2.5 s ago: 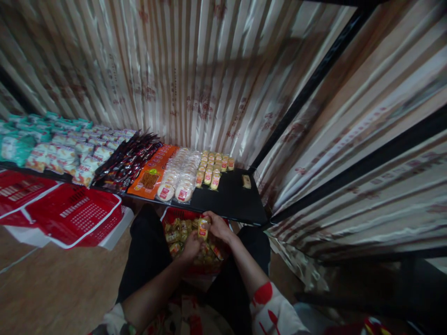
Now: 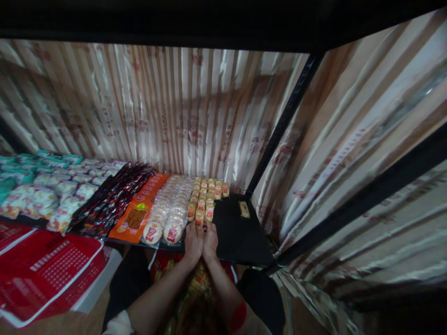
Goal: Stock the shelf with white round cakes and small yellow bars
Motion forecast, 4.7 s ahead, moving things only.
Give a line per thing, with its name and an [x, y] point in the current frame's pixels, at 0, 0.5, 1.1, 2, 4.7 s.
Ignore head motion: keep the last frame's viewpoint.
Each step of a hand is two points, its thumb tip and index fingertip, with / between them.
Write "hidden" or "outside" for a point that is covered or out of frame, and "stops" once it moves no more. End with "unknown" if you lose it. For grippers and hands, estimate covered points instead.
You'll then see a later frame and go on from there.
left hand: [198, 228]/[197, 221] [198, 225]/[197, 218] [199, 226]/[202, 221] [199, 234]/[201, 228] [189, 291]/[188, 292]

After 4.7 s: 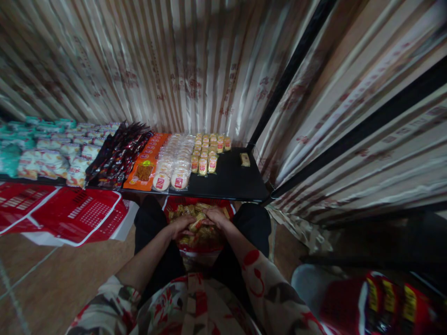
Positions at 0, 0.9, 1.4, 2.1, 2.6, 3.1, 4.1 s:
small yellow wrapped bar: hidden [204, 207] [206, 187] [198, 171] stops
left hand: [199, 219]/[198, 221] [205, 208]/[204, 207] [203, 191]/[203, 188] [202, 184]/[199, 177] [200, 181]/[197, 175] [201, 180]/[198, 175] [201, 182]/[201, 176]

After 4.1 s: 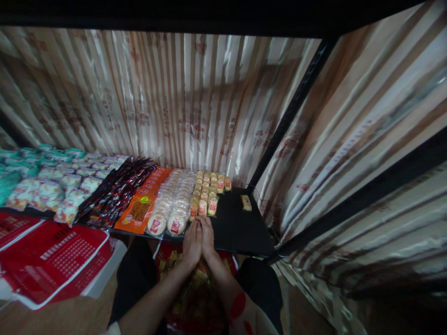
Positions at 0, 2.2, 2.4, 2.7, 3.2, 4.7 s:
small yellow wrapped bar: hidden [192, 289] [192, 286] [194, 278] [199, 262] [203, 217]
left hand: [199, 229]/[199, 221] [190, 292]/[192, 288] [189, 286]/[192, 283] [191, 273]/[192, 273] [202, 256]/[197, 262] [199, 227]/[202, 221]
right hand: [200, 225]/[194, 220] [199, 286]/[192, 286] [199, 285]/[192, 282] [195, 290]/[192, 279] [197, 277]/[198, 269] [207, 225]/[205, 221]

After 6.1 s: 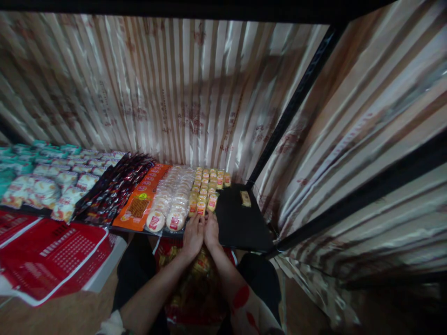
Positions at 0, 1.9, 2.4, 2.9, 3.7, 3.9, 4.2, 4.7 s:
small yellow wrapped bar: hidden hidden hidden [182, 287] [193, 265] [198, 263] [208, 253] [217, 226]
left hand: [200, 223]/[201, 216] [169, 276]/[172, 267] [168, 278]/[175, 274] [175, 286]/[182, 280] [193, 271]/[191, 267] [198, 271]/[194, 263] [206, 265]/[204, 254] [213, 236]/[214, 224]

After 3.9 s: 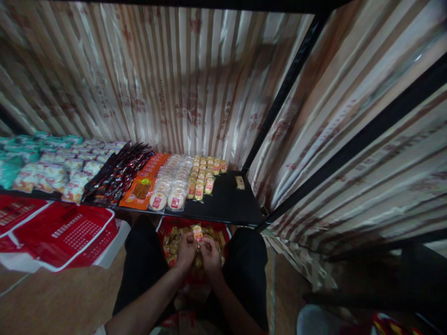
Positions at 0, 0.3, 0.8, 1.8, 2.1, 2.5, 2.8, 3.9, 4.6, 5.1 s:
small yellow wrapped bar: [198, 234] [206, 225] [214, 203] [210, 190] stops
left hand: [198, 241]/[194, 235] [204, 235]/[202, 226] [210, 211]/[211, 202] [210, 206]/[213, 195] [211, 209]/[215, 195] [208, 206]/[213, 195] [204, 206]/[207, 192] stops
right hand: [202, 242]/[201, 242] [208, 233]/[210, 228] [216, 209]/[217, 206] [214, 197]/[214, 193] [218, 191]/[217, 189] [214, 184]/[211, 182] [213, 183]/[215, 182] [211, 190]/[211, 189] stops

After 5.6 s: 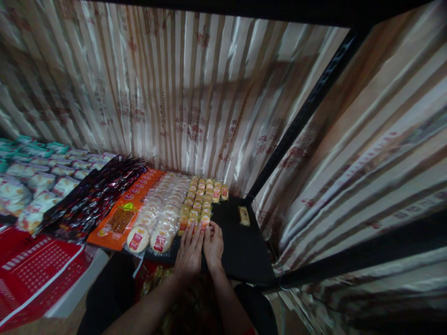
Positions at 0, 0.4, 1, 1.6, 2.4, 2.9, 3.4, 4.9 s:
left hand: [198, 246]/[205, 230] [198, 247]/[205, 230] [203, 245]/[201, 227] [204, 245]/[201, 227] [196, 247]/[199, 231] [196, 248]/[200, 230] [196, 247]/[199, 229] [192, 245]/[196, 227]
right hand: [209, 227]/[208, 223] [219, 211]/[217, 205] [211, 206]/[212, 201] [211, 206]/[209, 202] [211, 201]/[215, 199] [214, 201]/[215, 196] [218, 204]/[213, 200] [211, 207]/[211, 202]

